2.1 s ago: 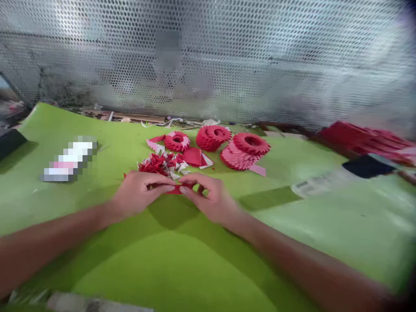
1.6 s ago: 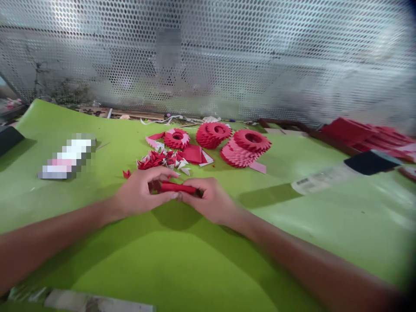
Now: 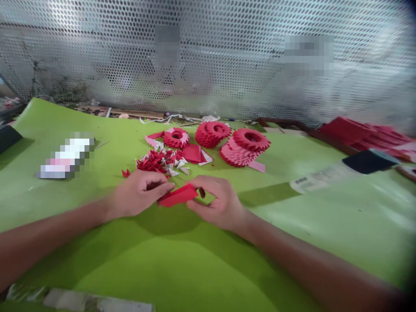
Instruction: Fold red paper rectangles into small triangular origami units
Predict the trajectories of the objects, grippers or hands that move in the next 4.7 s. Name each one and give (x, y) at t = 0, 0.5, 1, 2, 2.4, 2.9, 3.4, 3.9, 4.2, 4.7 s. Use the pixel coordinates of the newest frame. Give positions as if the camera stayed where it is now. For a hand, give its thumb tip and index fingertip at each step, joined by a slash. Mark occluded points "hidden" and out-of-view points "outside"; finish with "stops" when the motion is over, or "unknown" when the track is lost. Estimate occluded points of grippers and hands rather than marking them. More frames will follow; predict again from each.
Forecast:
small folded red paper: (177, 196) (175, 224) (182, 183) (178, 203) (169, 202) (172, 195) (173, 195) (173, 196) (175, 196) (172, 191)
left hand: (174, 184)/(165, 199) (172, 186)/(163, 200) (166, 206)/(150, 216) (173, 187)/(166, 196) (176, 191)/(163, 195) (173, 187)/(170, 195) (172, 193)/(173, 191) (173, 195)/(174, 194) (175, 197)/(174, 195) (172, 185)/(171, 188)
right hand: (184, 197)/(180, 196) (166, 247)/(182, 218) (181, 182)/(184, 190) (180, 201)/(172, 202) (172, 210)/(168, 208) (174, 199)/(176, 203) (175, 197)/(178, 200) (175, 197)/(177, 200) (175, 197)/(177, 200) (175, 196)/(174, 194)

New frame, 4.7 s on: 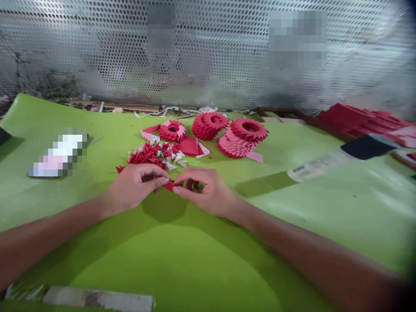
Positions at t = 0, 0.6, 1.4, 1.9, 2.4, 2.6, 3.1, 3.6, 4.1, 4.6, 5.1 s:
right hand: (173, 190)/(172, 188) (175, 187)/(173, 190) (178, 188)/(177, 192) (177, 188)/(176, 191) (178, 190)/(176, 192) (180, 190)/(177, 193) (175, 191)/(173, 178) (176, 179)/(176, 181) (179, 180)/(177, 183) (177, 183)/(175, 184) (176, 185)/(175, 187)

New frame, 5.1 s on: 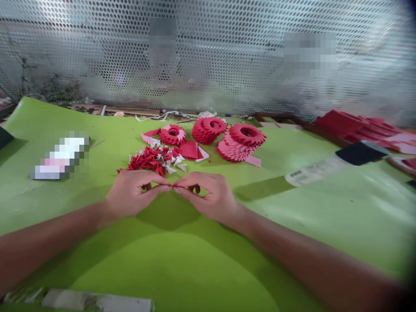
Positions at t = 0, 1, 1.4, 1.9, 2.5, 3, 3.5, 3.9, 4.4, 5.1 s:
right hand: (175, 189)/(174, 190) (176, 187)/(175, 191) (176, 189)/(175, 191) (176, 189)/(173, 190) (175, 190)/(175, 190) (180, 181)/(174, 184) (181, 177)/(174, 180) (181, 178)/(175, 182) (182, 175)/(178, 170) (175, 190)/(166, 186)

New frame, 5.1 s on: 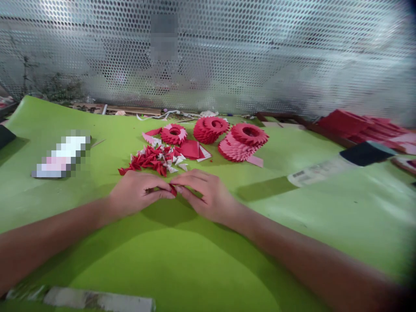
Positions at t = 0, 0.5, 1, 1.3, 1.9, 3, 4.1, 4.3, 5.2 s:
left hand: (174, 191)/(173, 195) (168, 194)/(172, 189) (167, 199)/(174, 197) (168, 199)/(178, 195) (172, 209)/(180, 193) (169, 194)/(174, 182) (173, 192)/(171, 201) stops
right hand: (176, 189)/(167, 186) (186, 193)/(182, 193) (182, 189)/(181, 192) (180, 185)/(184, 186) (181, 184)/(184, 185) (183, 189)/(183, 189) (176, 183)/(175, 184) (179, 184)/(175, 183) (185, 196)/(175, 197)

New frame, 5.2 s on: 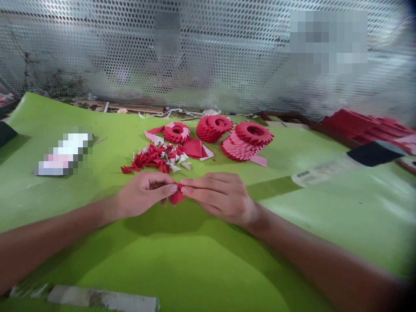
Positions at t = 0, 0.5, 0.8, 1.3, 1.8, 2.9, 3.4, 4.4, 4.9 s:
small folded red paper: (177, 194) (179, 196) (177, 198) (177, 199) (173, 183) (175, 186) (172, 188) (174, 182) (179, 182)
left hand: (177, 189)/(174, 199) (177, 185)/(171, 201) (177, 187)/(166, 203) (176, 190)/(166, 207) (168, 176)/(164, 192) (169, 187)/(175, 187) (168, 186)/(173, 189) (173, 183)/(174, 175) (180, 184)/(170, 198)
right hand: (190, 195)/(179, 196) (189, 199)/(177, 188) (178, 192)/(179, 199) (177, 194)/(183, 203) (184, 182)/(184, 186) (182, 198)/(181, 196) (182, 201)/(177, 201) (179, 186)/(179, 181) (179, 189)/(175, 179)

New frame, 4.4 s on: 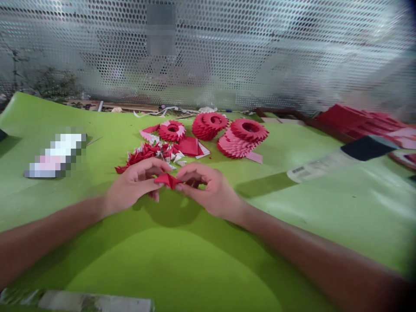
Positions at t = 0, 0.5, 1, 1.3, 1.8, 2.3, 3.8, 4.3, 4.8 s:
small folded red paper: (168, 181) (173, 181) (176, 181) (173, 186) (177, 187) (174, 191) (179, 187) (178, 190) (178, 191)
left hand: (167, 182)/(169, 174) (174, 183)/(166, 198) (173, 185)/(163, 202) (174, 194)/(159, 204) (174, 190)/(159, 201) (175, 197)/(157, 210) (171, 188)/(171, 192) (171, 188)/(168, 192) (172, 188)/(164, 196)
right hand: (174, 185)/(174, 180) (174, 188)/(170, 178) (176, 184)/(172, 185) (172, 189)/(171, 191) (176, 183)/(182, 198) (172, 190)/(173, 193) (174, 181)/(180, 193) (172, 183)/(179, 197) (171, 187)/(179, 197)

